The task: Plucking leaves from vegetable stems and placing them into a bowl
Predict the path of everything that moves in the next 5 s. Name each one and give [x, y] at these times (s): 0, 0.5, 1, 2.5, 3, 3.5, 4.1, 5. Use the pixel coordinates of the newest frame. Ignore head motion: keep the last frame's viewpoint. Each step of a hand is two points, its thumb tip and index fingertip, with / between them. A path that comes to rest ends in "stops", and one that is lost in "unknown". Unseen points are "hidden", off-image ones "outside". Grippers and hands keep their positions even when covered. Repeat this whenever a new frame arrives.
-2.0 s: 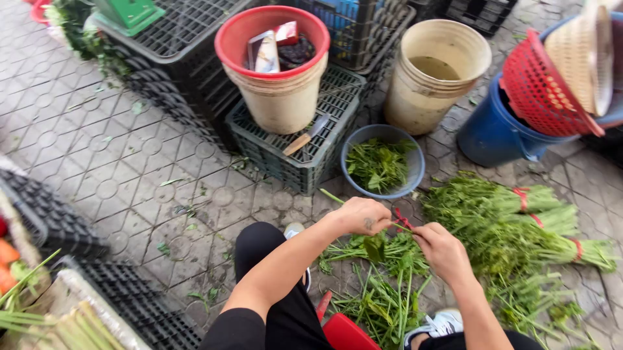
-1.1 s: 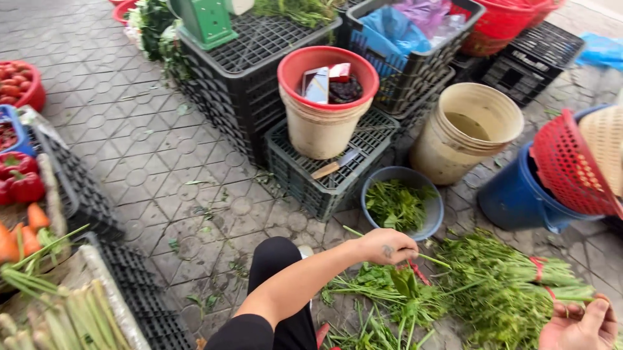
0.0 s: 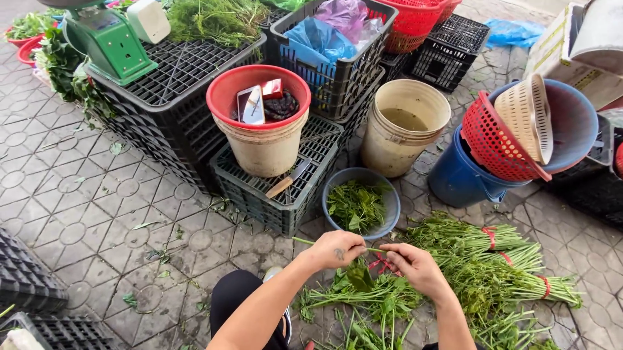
leafy green vegetable stem: [362, 253] [383, 268] [379, 250] [382, 253] [386, 255] [380, 246] [393, 272] [381, 260]
left hand: [365, 249]/[361, 253] [386, 259]/[388, 269] [372, 238]/[376, 248] [381, 265]/[381, 263] [377, 260]/[375, 255] [372, 252]/[366, 253] [378, 269]/[381, 264] [364, 256]/[368, 256]
right hand: [390, 257]/[380, 248] [413, 246]/[401, 237] [381, 255]/[378, 239] [399, 275]/[397, 254] [407, 271]/[411, 269] [442, 272]/[442, 260] [406, 288]/[396, 273] [415, 275]/[418, 280]

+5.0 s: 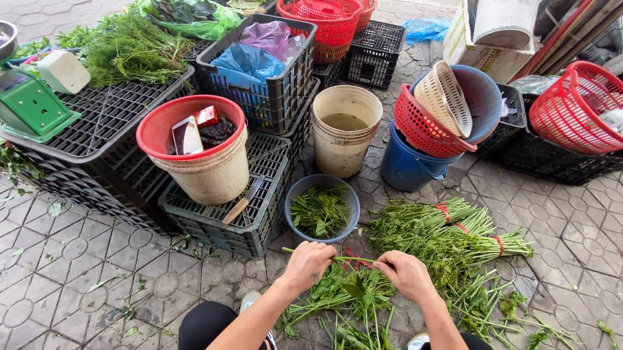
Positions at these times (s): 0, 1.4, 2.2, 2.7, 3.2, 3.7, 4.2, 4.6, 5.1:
leafy green vegetable stem: [343, 260] [355, 272] [349, 261] [349, 259] [340, 245] [345, 244] [341, 236] [337, 237] [304, 212]
left hand: [327, 260]/[331, 259] [353, 270]/[356, 271] [345, 272]/[344, 270] [345, 274]/[350, 271] [342, 263]/[345, 255] [330, 270]/[340, 264] [340, 262]/[346, 259] [339, 260]/[349, 251] [311, 230]/[314, 214]
right hand: [375, 265]/[379, 269] [359, 270]/[354, 262] [374, 263]/[365, 257] [380, 259]/[376, 253] [364, 263]/[365, 263] [352, 271]/[351, 262] [351, 262]/[349, 261] [374, 239]/[368, 237] [454, 229]/[450, 223]

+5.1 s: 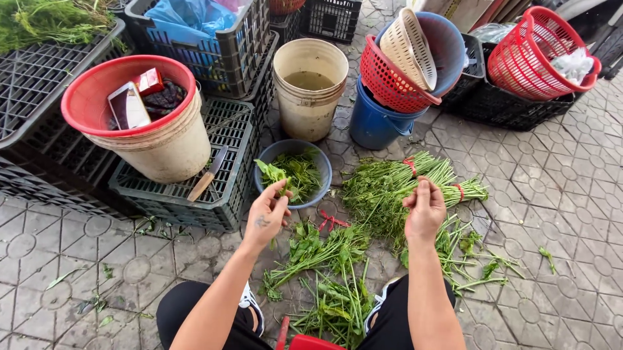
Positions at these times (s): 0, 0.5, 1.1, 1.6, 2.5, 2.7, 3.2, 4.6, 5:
leafy green vegetable stem: [275, 181] [285, 172] [296, 179] [289, 171] [322, 186] [332, 188] [327, 188] [327, 208] [336, 198]
left hand: [285, 199]/[287, 182] [289, 194]/[290, 176] [301, 203]/[290, 179] [286, 192]/[275, 172] [317, 214]/[320, 205] [316, 214]/[321, 212] [316, 217]/[326, 209] [320, 228]/[327, 223] [323, 222]/[331, 213]
right hand: [424, 183]/[420, 178] [298, 178]/[296, 158] [305, 181]/[311, 186] [335, 282]/[336, 278] [348, 213]/[345, 205] [334, 208]/[339, 206] [354, 211]/[354, 211] [333, 224]/[336, 224] [332, 219]/[336, 217]

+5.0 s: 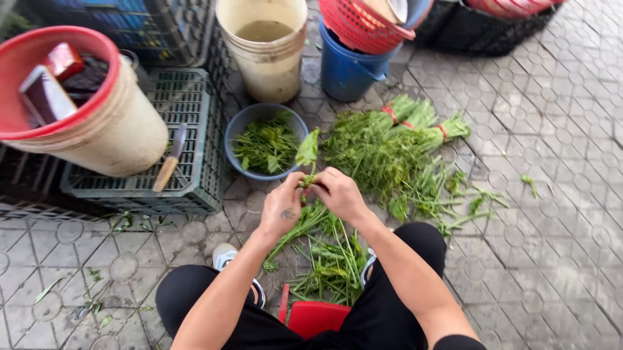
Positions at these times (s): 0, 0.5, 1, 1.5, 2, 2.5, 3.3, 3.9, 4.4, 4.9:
leafy green vegetable stem: [310, 163] [314, 161] [222, 131] [291, 183] [310, 192] [348, 173] [331, 173] [345, 207] hidden hidden
left hand: [300, 191]/[307, 180] [314, 186]/[318, 180] [235, 164]/[235, 154] [279, 194]/[283, 189] [310, 207]/[309, 205] [345, 188]/[348, 187] [322, 186]/[332, 191] [336, 205]/[338, 217] [322, 186]/[331, 180] [276, 186]/[277, 173]
right hand: [309, 186]/[313, 183] [343, 154]/[339, 153] [374, 118]/[368, 119] [296, 179]/[293, 177] [307, 184]/[308, 176] [341, 224]/[351, 222] [341, 219]/[339, 214] [358, 211]/[353, 208] [508, 216]/[514, 198] [341, 220]/[351, 214]

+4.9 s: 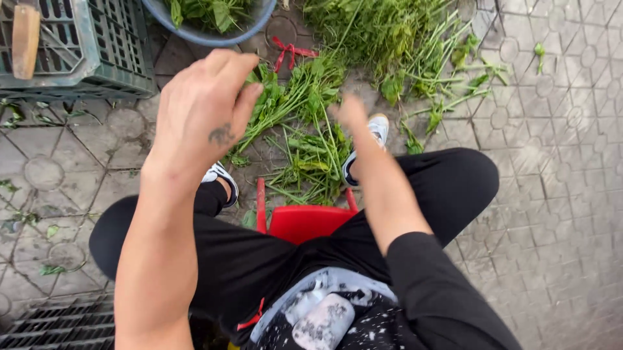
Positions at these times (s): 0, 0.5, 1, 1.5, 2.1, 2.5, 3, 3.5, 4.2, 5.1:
long green shoot with leaf and tendrils: hidden [331, 85] [352, 113] [387, 100] [341, 83] [312, 123] [286, 91] [277, 48] [300, 32] [308, 54]
left hand: [255, 85]/[253, 60] [250, 98]/[247, 71] [276, 102]/[269, 83] [356, 132]/[361, 115] [318, 105]/[330, 94] [302, 135]/[297, 120] [232, 105]/[248, 80] [240, 65]/[246, 54] [272, 62]/[276, 45] [276, 72]/[291, 84]
right hand: [330, 107]/[342, 98] [323, 83]/[326, 87] [352, 100]/[337, 99] [373, 109]/[367, 101] [371, 141]/[367, 131] [359, 153]/[349, 123] [449, 136]/[416, 114] [583, 40]/[558, 36] [434, 7]/outside [415, 23]/[414, 21]

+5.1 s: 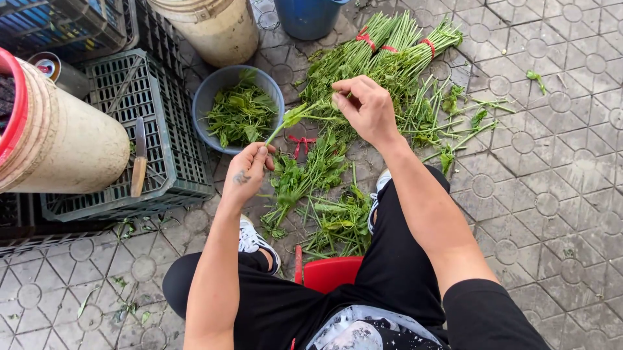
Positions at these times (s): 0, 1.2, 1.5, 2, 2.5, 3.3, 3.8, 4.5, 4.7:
long green shoot with leaf and tendrils: [277, 131] [285, 144] [291, 147] [286, 145] [290, 144] [285, 144] [295, 151] [294, 145] [281, 149]
left hand: [264, 147]/[276, 153] [269, 157]/[282, 162] [279, 164]/[285, 155] [268, 154]/[275, 149] [275, 161]/[281, 155] [293, 154]/[300, 153] [301, 161]/[313, 161] [295, 159]/[302, 152] [281, 161]/[289, 155]
right hand: [335, 94]/[334, 93] [308, 130]/[305, 127] [307, 138]/[307, 135] [313, 148]/[310, 146] [309, 137]/[311, 132] [286, 146]/[284, 129] [299, 151]/[297, 140] [302, 119]/[301, 120] [365, 61]/[364, 64]

